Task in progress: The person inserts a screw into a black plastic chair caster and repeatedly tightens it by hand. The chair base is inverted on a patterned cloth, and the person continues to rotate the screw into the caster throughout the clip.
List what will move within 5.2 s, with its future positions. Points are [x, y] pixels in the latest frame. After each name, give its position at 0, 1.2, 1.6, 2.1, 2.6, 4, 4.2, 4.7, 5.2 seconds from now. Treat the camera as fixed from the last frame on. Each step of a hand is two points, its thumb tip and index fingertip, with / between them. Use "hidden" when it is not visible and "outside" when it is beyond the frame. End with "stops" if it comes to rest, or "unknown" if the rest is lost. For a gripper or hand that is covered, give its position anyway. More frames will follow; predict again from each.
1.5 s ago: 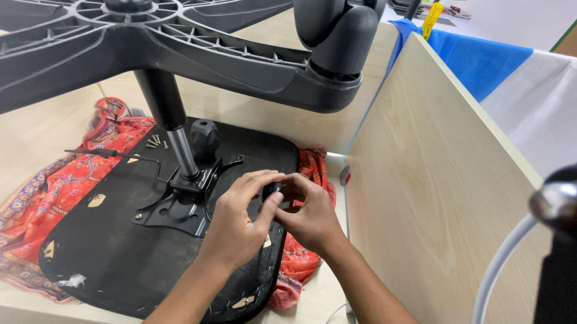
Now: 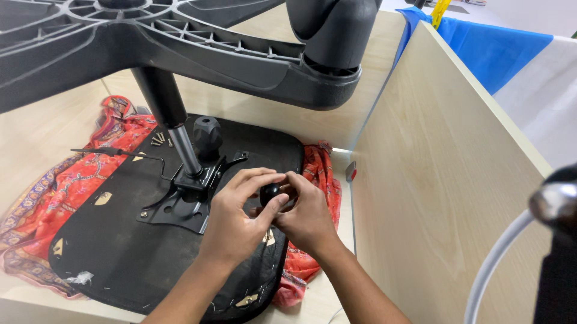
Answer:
left hand: [282, 197]/[279, 175] [279, 202]/[295, 184] [273, 192]/[283, 163] [269, 195]/[271, 160] [280, 196]/[272, 163] [279, 198]/[279, 180] [272, 195]/[275, 166] [278, 194]/[287, 175] [269, 193]/[274, 170]
right hand: [270, 204]/[276, 186] [276, 210]/[266, 188] [266, 204]/[263, 185] [263, 206]/[264, 186] [269, 205]/[269, 189] [272, 208]/[272, 184] [267, 204]/[270, 185] stops

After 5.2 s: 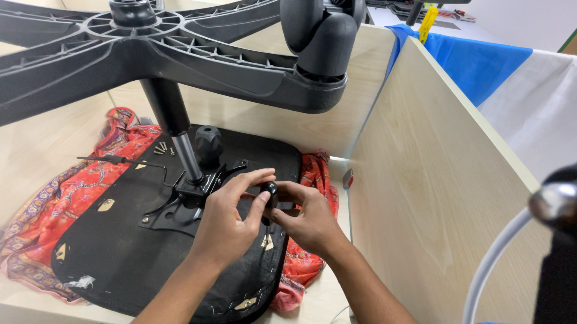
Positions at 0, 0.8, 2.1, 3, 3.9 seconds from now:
left hand: [267, 195]/[271, 173] [274, 196]/[281, 179] [273, 201]/[273, 182] [285, 205]/[283, 183] [275, 197]/[276, 180]

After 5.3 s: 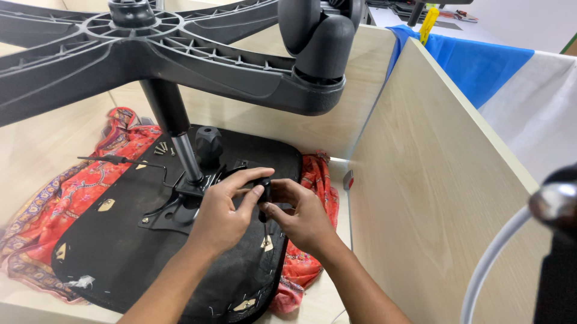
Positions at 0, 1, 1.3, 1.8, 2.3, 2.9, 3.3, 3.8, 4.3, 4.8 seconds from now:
black-handled screwdriver: [263, 202] [269, 211] [270, 210] [264, 208] [270, 209] [267, 203] [274, 205] [275, 204] [277, 201] [276, 199]
left hand: [262, 189]/[271, 170] [273, 198]/[278, 183] [286, 210]/[282, 196] [280, 212]/[274, 192] [273, 198]/[281, 179] [282, 198]/[280, 184] [275, 192]/[279, 179] [276, 190]/[279, 173] [278, 193]/[285, 176] [281, 201]/[286, 180]
right hand: [262, 205]/[264, 186] [265, 209]/[268, 193] [268, 219]/[277, 204] [262, 220]/[268, 201] [265, 212]/[268, 187] [265, 215]/[269, 200] [267, 211]/[268, 198] [269, 208]/[268, 194] [269, 207]/[267, 194] [273, 212]/[267, 193]

